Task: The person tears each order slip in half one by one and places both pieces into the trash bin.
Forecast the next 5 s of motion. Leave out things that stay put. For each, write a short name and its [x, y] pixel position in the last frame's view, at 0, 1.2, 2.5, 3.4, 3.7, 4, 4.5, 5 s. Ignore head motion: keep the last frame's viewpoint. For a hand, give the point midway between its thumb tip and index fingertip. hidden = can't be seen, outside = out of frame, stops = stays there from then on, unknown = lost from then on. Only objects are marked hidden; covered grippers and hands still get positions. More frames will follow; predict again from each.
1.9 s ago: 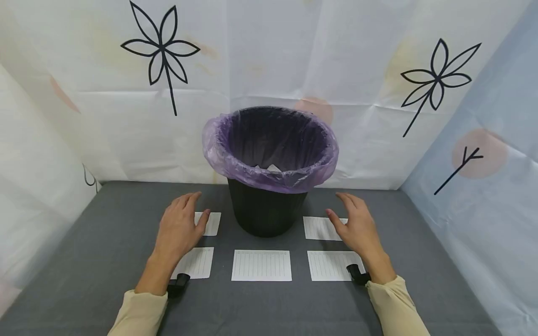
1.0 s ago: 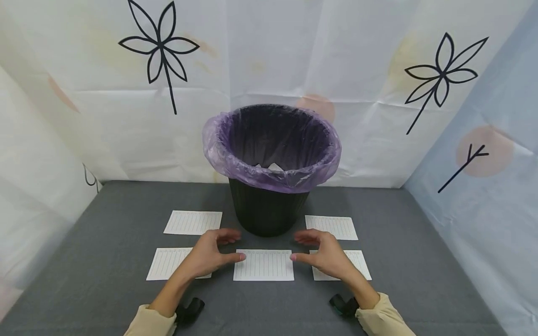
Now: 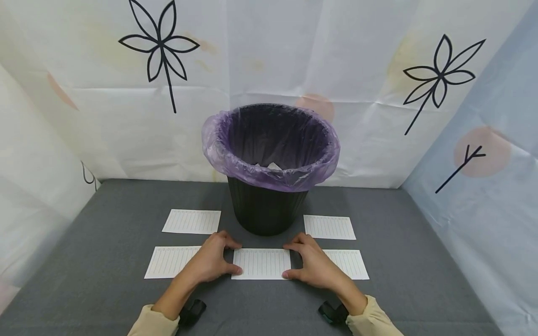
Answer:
white lined order slip: [261, 264] [268, 257] [274, 250] [273, 253] [271, 255] [269, 255] [267, 255] [265, 254]
left hand: [239, 262] [245, 253] [272, 238] [272, 240] [271, 241] [270, 241] [268, 241] [266, 239]
right hand: [281, 264] [285, 250] [279, 237] [275, 241] [274, 244] [272, 243] stops

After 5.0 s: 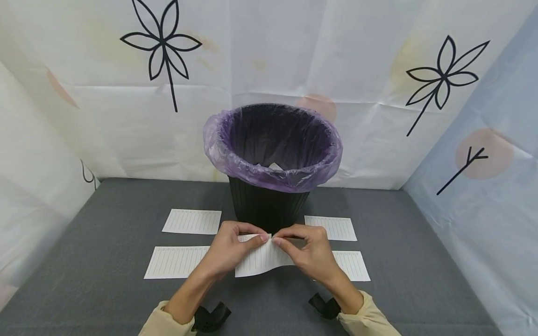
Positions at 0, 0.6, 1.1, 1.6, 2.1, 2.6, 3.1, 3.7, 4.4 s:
white lined order slip: [266, 255] [266, 249] [265, 250] [250, 243] [243, 239] [242, 237] [239, 220] [241, 182] [249, 135]
torn half of lined slip: hidden hidden hidden hidden [291, 235] [297, 233] [312, 223] [329, 193] [328, 152]
left hand: [267, 239] [263, 237] [260, 237] [253, 229] [246, 224] [246, 220] [247, 205] [251, 168] [263, 116]
right hand: [272, 242] [280, 239] [279, 240] [287, 234] [295, 229] [302, 225] [316, 214] [330, 182] [328, 138]

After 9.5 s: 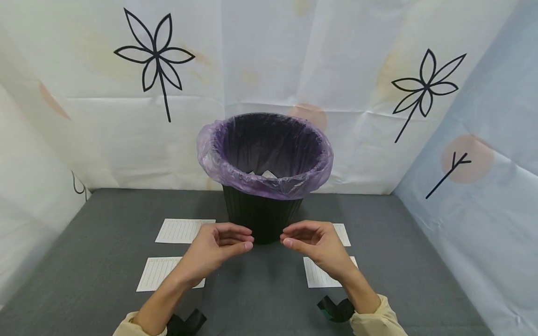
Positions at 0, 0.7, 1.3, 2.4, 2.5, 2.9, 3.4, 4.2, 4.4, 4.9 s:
white lined order slip: [165, 273] [165, 273] [165, 273] [165, 273] [165, 273] [181, 275] [182, 276] [184, 279] [190, 275] [211, 266]
left hand: [251, 241] [245, 255] [212, 249] [159, 269] [160, 269] [161, 272] [162, 272] [169, 268] [176, 265] [198, 259]
right hand: [284, 241] [281, 250] [277, 253] [242, 263] [234, 264] [210, 261] [200, 264] [200, 263] [205, 260] [226, 256]

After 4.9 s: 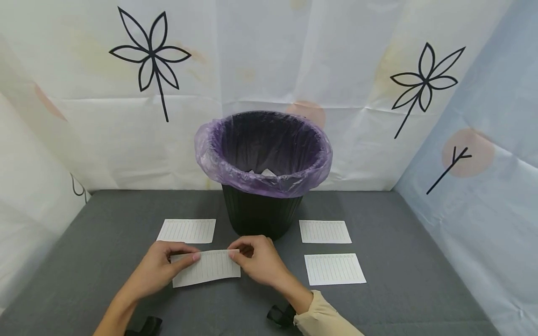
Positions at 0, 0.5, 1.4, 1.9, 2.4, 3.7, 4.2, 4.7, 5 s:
white lined order slip: [207, 267] [233, 266] [264, 253] [266, 256] [266, 257] [263, 262] [260, 263] [258, 256] [258, 255]
left hand: [198, 258] [226, 258] [260, 240] [262, 244] [263, 246] [262, 249] [260, 247] [255, 242] [252, 243]
right hand: [226, 255] [248, 253] [275, 240] [270, 244] [267, 246] [264, 250] [263, 248] [268, 244] [270, 243]

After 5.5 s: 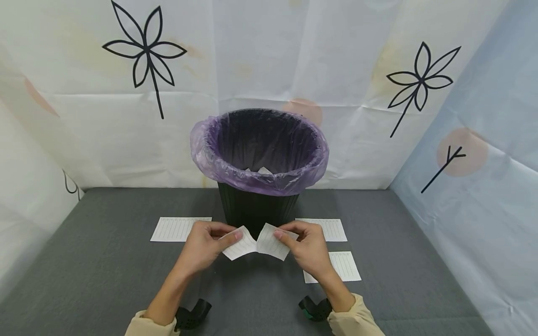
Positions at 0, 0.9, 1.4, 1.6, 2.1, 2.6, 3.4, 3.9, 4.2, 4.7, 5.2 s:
white lined order slip: [240, 244] [225, 242] [223, 221] [225, 202] [247, 145] [253, 118] [249, 108] [252, 168] hidden hidden hidden
torn half of lined slip: hidden [292, 232] [307, 214] [313, 198] [307, 147] [292, 122] [286, 108] [280, 160] hidden hidden hidden
left hand: [239, 236] [226, 228] [224, 206] [228, 186] [249, 124] [257, 97] [254, 87] [254, 98] [252, 103] [244, 114] [245, 152]
right hand: [273, 235] [294, 223] [309, 205] [316, 187] [307, 134] [286, 107] [275, 93] [272, 102] [273, 109] [283, 124] [298, 157]

